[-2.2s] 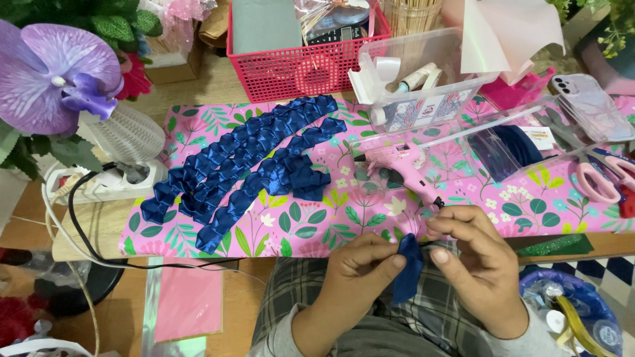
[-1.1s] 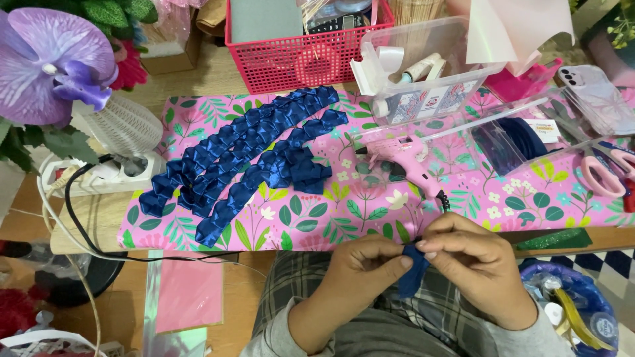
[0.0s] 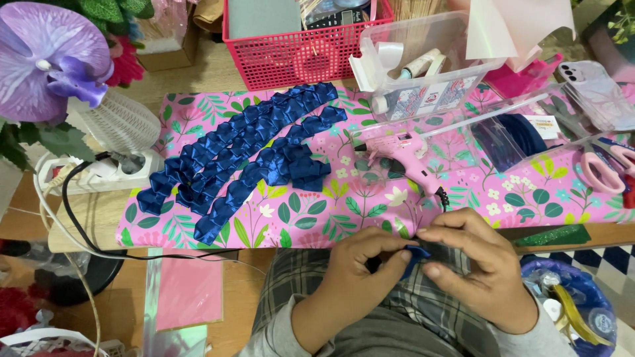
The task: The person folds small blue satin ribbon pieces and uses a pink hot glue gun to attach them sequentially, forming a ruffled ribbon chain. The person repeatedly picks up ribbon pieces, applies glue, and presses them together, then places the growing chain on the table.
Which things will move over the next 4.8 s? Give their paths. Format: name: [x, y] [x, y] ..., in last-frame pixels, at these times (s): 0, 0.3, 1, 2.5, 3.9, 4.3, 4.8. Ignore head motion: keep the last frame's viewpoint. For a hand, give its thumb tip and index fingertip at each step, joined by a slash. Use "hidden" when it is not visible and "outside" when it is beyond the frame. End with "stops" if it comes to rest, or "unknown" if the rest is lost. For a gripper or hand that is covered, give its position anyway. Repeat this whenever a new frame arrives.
blue satin ribbon piece: [414, 258] [410, 250] [407, 248] [409, 249] [400, 240] [403, 239] [398, 237]
left hand: [408, 253]/[418, 244] [412, 255]/[412, 246] [408, 255]/[402, 259] [404, 244]/[386, 263] [394, 237]/[396, 249] [397, 236]/[399, 250] [389, 235]/[392, 251]
right hand: [428, 265]/[421, 231] [424, 252]/[421, 244] [416, 250]/[418, 250] [423, 270]/[410, 248] [415, 268]/[408, 249] [419, 274]/[407, 252] [422, 269]/[408, 246]

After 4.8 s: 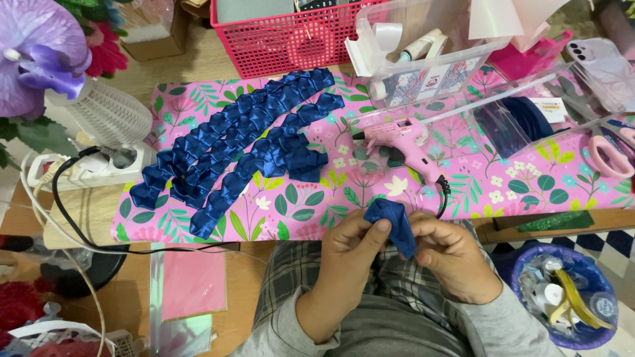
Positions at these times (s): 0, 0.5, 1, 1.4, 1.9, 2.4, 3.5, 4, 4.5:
blue satin ribbon piece: [395, 225] [400, 230] [409, 239] [413, 245] [412, 228] [412, 231] [413, 231] [307, 158] [307, 158]
left hand: [386, 223]/[389, 240] [397, 231]/[401, 248] [410, 243]/[412, 239] [416, 257]/[426, 234] [397, 231]/[392, 251] [399, 237]/[407, 224] [399, 232]/[396, 230] [315, 182]/[319, 179] [293, 162]/[296, 149]
right hand: [420, 258]/[406, 234] [422, 263]/[408, 234] [419, 254]/[410, 239] [417, 247]/[416, 250] [425, 236]/[423, 242] [425, 235]/[425, 240] [425, 228]/[428, 233] [443, 220]/[431, 209] [436, 220]/[423, 219]

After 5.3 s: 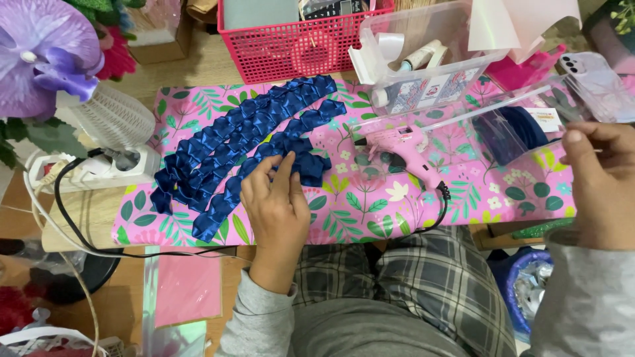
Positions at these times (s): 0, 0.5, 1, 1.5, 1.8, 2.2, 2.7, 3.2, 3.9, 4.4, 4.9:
blue satin ribbon piece: hidden hidden [523, 112] [493, 168] [408, 225] [376, 213] [362, 209] [377, 223] stops
pink hot glue gun: [402, 148] [402, 148] [402, 148] [402, 148] [402, 148] [404, 143] [432, 140] [440, 234] [432, 231] [442, 227] [443, 226]
left hand: [294, 177]/[293, 155] [319, 185]/[318, 169] [328, 189]/[328, 172] [397, 222]/[392, 197] [404, 224]/[386, 232] [373, 210]/[364, 218] [354, 198]/[356, 208] [371, 211]/[365, 227] [378, 216]/[377, 223] [368, 212]/[363, 228] [371, 215]/[369, 229]
right hand: [573, 134]/[578, 126] [535, 116]/[543, 116] [535, 121]/[543, 106] [503, 172]/[521, 143] [420, 221]/[420, 188] [401, 162]/[418, 149] [419, 172]/[440, 145] [409, 247]/[400, 235] [400, 242]/[398, 221] [409, 238]/[429, 248] [411, 236]/[408, 219]

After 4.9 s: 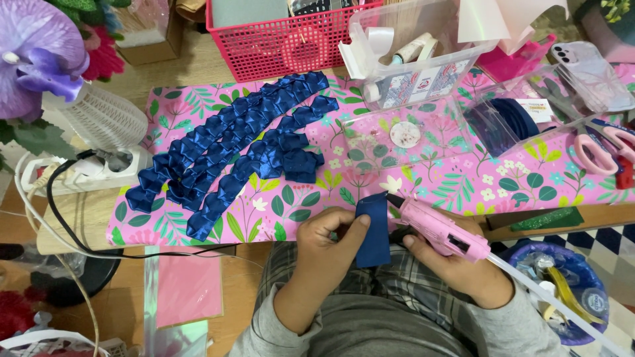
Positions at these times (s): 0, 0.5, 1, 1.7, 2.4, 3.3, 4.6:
blue satin ribbon piece: [372, 230] [366, 221] [360, 207] [357, 207] [354, 207] [341, 201] [404, 235]
pink hot glue gun: [440, 229] [450, 226] [418, 263] [416, 262] [430, 254] [416, 183] [395, 148]
left hand: [366, 219]/[364, 234] [357, 213]/[347, 232] [351, 205]/[346, 224] [348, 203]/[343, 224] [345, 203]/[340, 225] [324, 197]/[333, 208] [393, 228]/[393, 216]
right hand: [407, 240]/[404, 222] [413, 237]/[419, 238] [394, 272]/[413, 271] [391, 270]/[381, 257] [401, 261]/[390, 238] [415, 206]/[413, 194] [419, 222]/[417, 209]

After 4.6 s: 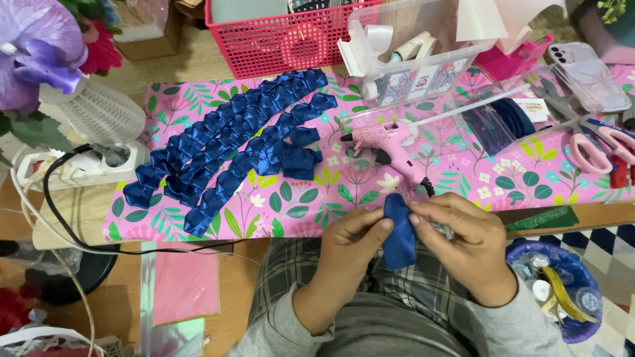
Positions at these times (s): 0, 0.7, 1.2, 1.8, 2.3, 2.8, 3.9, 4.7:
blue satin ribbon piece: [398, 232] [389, 230] [403, 249] [403, 250] [398, 244] [405, 233] [402, 238] [389, 230]
left hand: [388, 225]/[388, 213] [390, 231]/[391, 215] [399, 239]/[404, 229] [397, 241]/[400, 236] [397, 242]/[398, 234] [397, 238]/[398, 239] [398, 239]/[394, 244] [372, 219]/[369, 223]
right hand: [413, 218]/[411, 206] [411, 229]/[394, 212] [417, 231]/[411, 220] [422, 231]/[409, 229] [422, 237]/[405, 229] [418, 244]/[423, 210] [413, 242]/[440, 235] [443, 219]/[450, 204]

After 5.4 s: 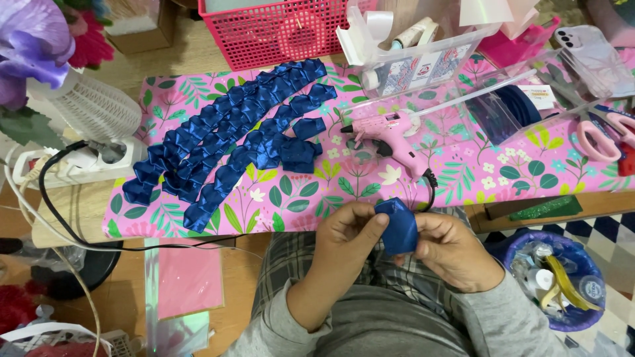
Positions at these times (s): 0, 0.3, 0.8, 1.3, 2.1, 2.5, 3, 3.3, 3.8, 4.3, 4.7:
blue satin ribbon piece: [398, 226] [399, 226] [401, 226] [398, 225] [386, 217] [386, 213] [387, 215] [381, 212] [384, 212] [393, 215] [399, 216]
left hand: [383, 219]/[377, 220] [386, 221]/[380, 221] [394, 225]/[389, 227] [390, 225]/[385, 226] [375, 212]/[370, 219] [373, 209]/[368, 213] [377, 211]/[373, 215] [369, 208]/[365, 212] [372, 210]/[368, 215] [385, 217]/[382, 224] [391, 221]/[386, 229]
right hand: [419, 249]/[397, 238] [408, 252]/[390, 229] [398, 244]/[392, 236] [402, 243]/[394, 235] [422, 213]/[397, 218] [393, 251]/[391, 232] [400, 243]/[394, 228] [391, 250]/[389, 232] [392, 248]/[392, 230] [401, 238]/[398, 226] [403, 235]/[400, 217]

